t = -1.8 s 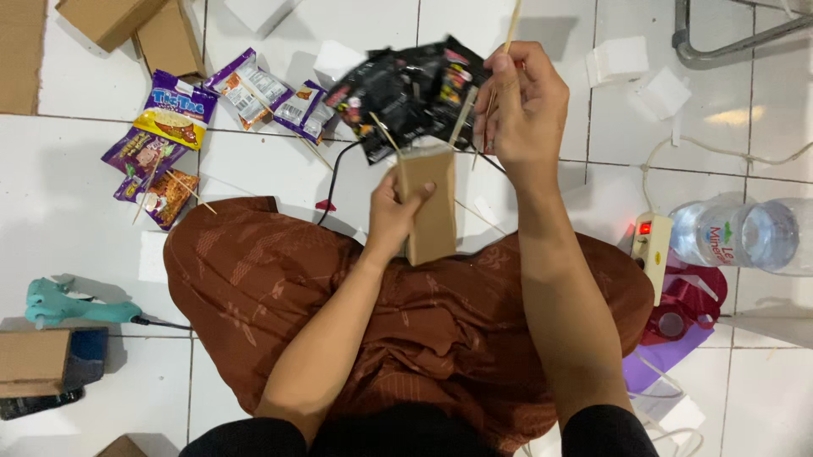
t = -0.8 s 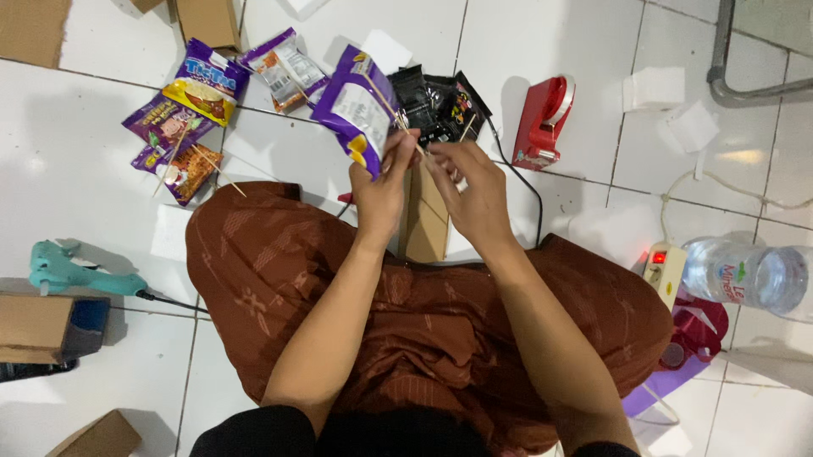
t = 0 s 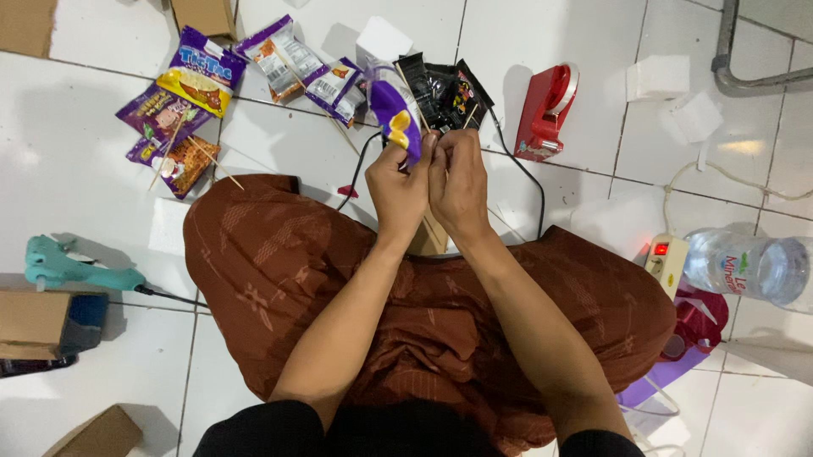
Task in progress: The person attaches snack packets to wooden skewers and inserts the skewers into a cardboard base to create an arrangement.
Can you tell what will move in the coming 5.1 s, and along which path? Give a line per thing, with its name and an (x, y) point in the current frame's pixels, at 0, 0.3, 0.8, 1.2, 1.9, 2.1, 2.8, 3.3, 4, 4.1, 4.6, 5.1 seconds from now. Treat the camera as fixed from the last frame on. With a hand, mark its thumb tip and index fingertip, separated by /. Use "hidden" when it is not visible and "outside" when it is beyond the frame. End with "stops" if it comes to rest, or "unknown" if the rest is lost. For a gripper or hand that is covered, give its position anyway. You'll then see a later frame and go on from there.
cardboard base with black snack packets on skewers: (429, 228) (429, 228) (429, 228) (429, 228) (429, 228) (429, 228) (429, 228) (429, 228) (429, 228) (429, 228) (456, 194) (484, 197)
large purple snack packet on skewer: (395, 117) (384, 111) (343, 97) (335, 93) (193, 77) (258, 72) (315, 76) (387, 107) (382, 84) (411, 76) (521, 44) (522, 25)
left hand: (431, 137)/(433, 138) (422, 135)/(422, 134) (400, 127)/(396, 121) (385, 128)/(388, 119) (267, 91)/(272, 82) (315, 93)/(323, 83) (399, 117)/(392, 97) (436, 137)/(436, 127) (444, 137)/(447, 120) (447, 140)/(449, 117) (458, 163)/(433, 166) (477, 177)/(457, 166)
right hand: (444, 146)/(439, 146) (447, 154)/(445, 147) (413, 151)/(416, 145) (403, 163)/(404, 166) (429, 246)/(416, 234) (504, 149)/(512, 157) (440, 188)/(444, 182) (441, 155)/(442, 170) (448, 176)/(443, 157) (440, 175)/(438, 175) (504, 130)/(501, 134) (499, 115)/(494, 124)

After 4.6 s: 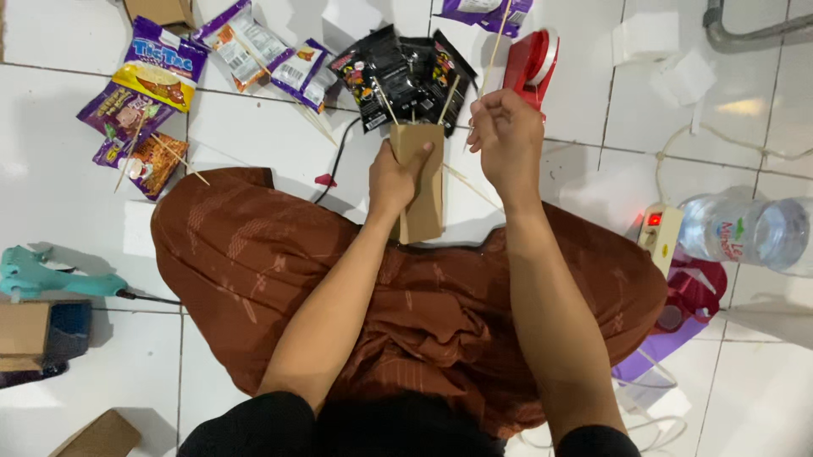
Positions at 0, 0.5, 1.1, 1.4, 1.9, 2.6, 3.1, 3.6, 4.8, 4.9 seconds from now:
cardboard base with black snack packets on skewers: (422, 175) (439, 179) (436, 179) (428, 179) (437, 176) (433, 176) (433, 177) (426, 178) (423, 197) (423, 197)
large purple snack packet on skewer: (486, 10) outside (489, 8) (440, 13) (433, 15) (422, 17) (426, 18) (430, 18) (422, 40) (418, 49)
left hand: (432, 143)/(409, 148) (450, 157)/(432, 146) (450, 158)/(436, 145) (442, 160)/(427, 143) (451, 154)/(433, 143) (450, 156)/(430, 146) (447, 154)/(425, 161) (439, 159)/(424, 144) (390, 155)/(371, 161) (373, 103)/(352, 102)
right hand: (476, 105)/(474, 109) (465, 89)/(461, 98) (463, 95)/(459, 101) (443, 117)/(446, 120) (457, 89)/(463, 86) (453, 95)/(456, 104) (447, 95)/(449, 103) (443, 105)/(442, 114) (424, 143)/(428, 145) (423, 134)/(423, 134)

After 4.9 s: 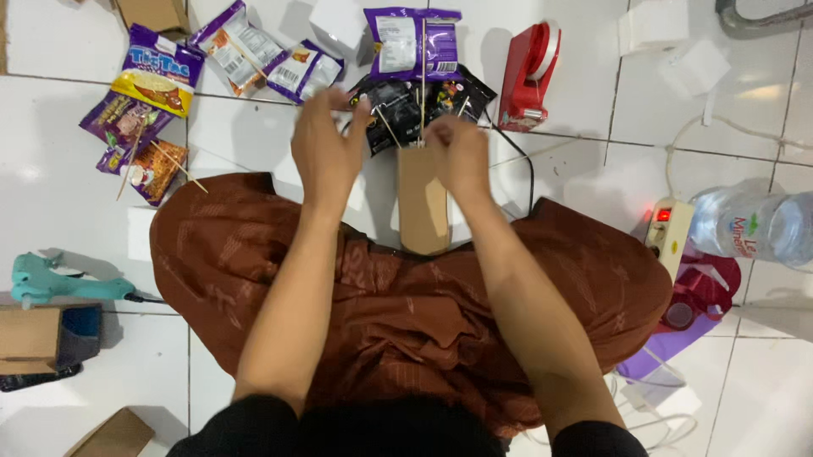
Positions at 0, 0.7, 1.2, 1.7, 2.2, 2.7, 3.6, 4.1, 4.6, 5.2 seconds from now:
large purple snack packet on skewer: (414, 44) (427, 50) (424, 51) (423, 55) (422, 54) (421, 55) (424, 52) (423, 56) (423, 56) (395, 49)
left hand: (367, 102)/(347, 102) (394, 60)/(382, 41) (444, 93)/(452, 51) (450, 112)/(449, 58) (450, 112)/(449, 55) (448, 108)/(447, 55) (451, 112)/(452, 58) (388, 79)/(379, 76) (378, 77)/(373, 81) (373, 96)/(378, 101)
right hand: (422, 132)/(422, 132) (465, 80)/(466, 83) (554, 93)/(552, 96) (541, 100)/(544, 102) (543, 125)/(536, 127) (463, 79)/(474, 80) (508, 107)/(511, 117) (538, 100)/(537, 101) (506, 120)/(506, 114) (435, 148)/(432, 144)

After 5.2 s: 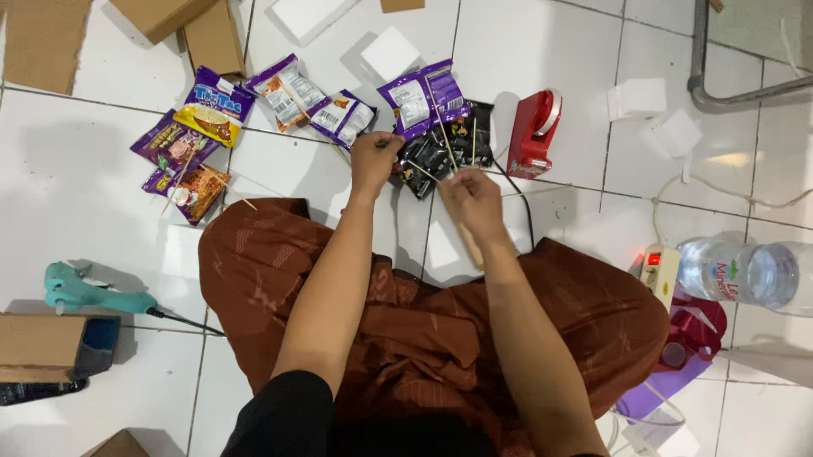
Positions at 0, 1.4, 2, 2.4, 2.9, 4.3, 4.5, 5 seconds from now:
cardboard base with black snack packets on skewers: (462, 223) (462, 223) (472, 216) (477, 197) (473, 199) (466, 208) stops
large purple snack packet on skewer: (423, 99) (430, 102) (432, 100) (425, 104) (420, 111) (450, 79) stops
purple and orange snack packet on skewer: (287, 93) (287, 93) (287, 93) (287, 93) (287, 93) (499, 98) (529, 127) (409, 150)
left hand: (401, 136)/(404, 141) (411, 138)/(402, 137) (415, 133)/(397, 123) (415, 126)/(395, 120) (407, 120)/(389, 116) (444, 174)/(445, 166) (462, 190)/(464, 180) (404, 131)/(405, 137)
right hand: (454, 184)/(452, 180) (420, 142)/(438, 140) (470, 213)/(496, 190) (459, 218)/(488, 186) (464, 220)/(486, 189) (496, 143)/(528, 93) (531, 127)/(535, 115) (457, 161)/(435, 175)

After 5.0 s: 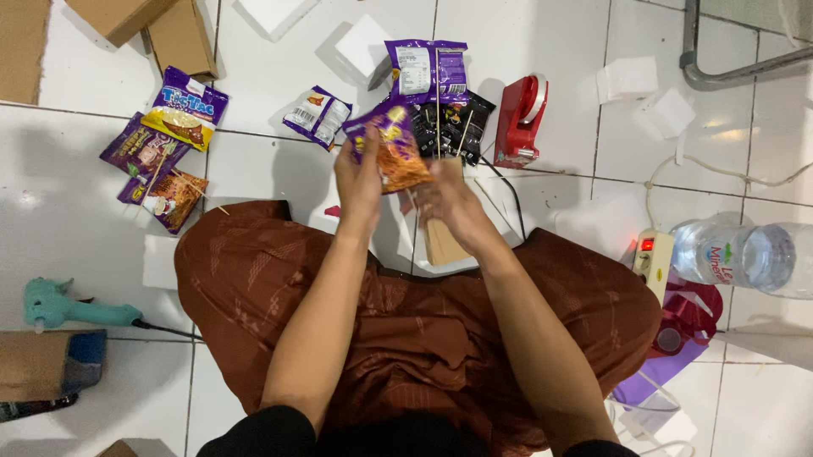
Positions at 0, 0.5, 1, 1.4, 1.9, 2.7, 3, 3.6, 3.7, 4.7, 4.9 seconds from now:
cardboard base with black snack packets on skewers: (443, 222) (443, 222) (444, 209) (448, 200) (453, 198) (449, 213) (468, 211) (459, 207) (462, 208) (468, 221) (467, 220)
large purple snack packet on skewer: (427, 71) (427, 71) (429, 69) (460, 45) (459, 46) (450, 60) (514, 58) (494, 59) (496, 57) (482, 67) (478, 68)
purple and orange snack packet on skewer: (387, 147) (462, 98) (457, 111) (573, 26) (535, 32) (504, 66) (583, 81) (551, 92) (553, 91) (537, 100) (526, 101)
left hand: (378, 129)/(382, 134) (418, 161)/(400, 167) (435, 163)/(415, 172) (436, 167)/(429, 158) (440, 168)/(431, 164) (434, 170)/(421, 174) (464, 177)/(448, 171) (448, 174)/(443, 169) (449, 174)/(443, 174) (440, 180)/(433, 175) (439, 176)/(431, 179)
right hand: (435, 158)/(415, 172) (479, 164)/(471, 164) (452, 183)/(448, 179) (529, 86)/(523, 96) (503, 94)/(496, 104) (466, 133)/(466, 135) (514, 99)/(521, 137) (574, 79)/(585, 84) (574, 79)/(569, 77) (549, 89)/(544, 82) (540, 88)/(537, 90)

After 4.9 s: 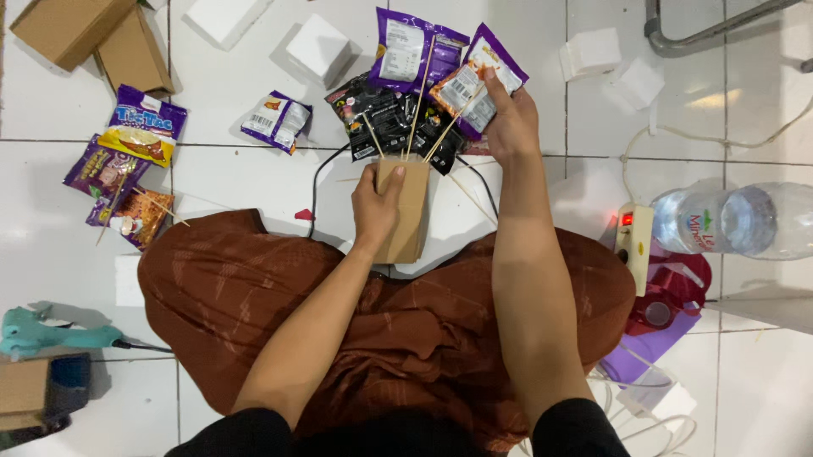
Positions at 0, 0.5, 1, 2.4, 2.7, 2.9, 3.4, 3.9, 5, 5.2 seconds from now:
cardboard base with black snack packets on skewers: (404, 208) (380, 203) (338, 210) (338, 210) (338, 210) (338, 210) (338, 210) (338, 210) (396, 196) (395, 199)
large purple snack packet on skewer: (418, 55) (380, 56) (381, 63) stops
purple and orange snack packet on skewer: (479, 84) (439, 57) (439, 64) stops
purple and orange snack packet on skewer: (133, 215) (133, 215) (133, 215) (274, 155) (283, 148) (246, 156) (337, 119) (322, 112) (339, 39) (337, 42)
left hand: (400, 168)/(395, 172) (392, 160)/(384, 171) (298, 168)/(277, 163) (243, 148)/(230, 150) (272, 153)/(254, 159) (214, 147)/(220, 150) (239, 104)/(258, 124) (352, 114)/(329, 112) (402, 166)/(402, 163) (400, 170)/(399, 164)
right hand: (488, 69)/(491, 72) (426, 110)/(430, 95) (390, 140)/(389, 133) (352, 160)/(351, 160) (348, 170)/(343, 172) (371, 136)/(367, 138) (390, 188)/(385, 177) (380, 194)/(378, 195) (377, 109)/(376, 111) (378, 115)/(377, 120)

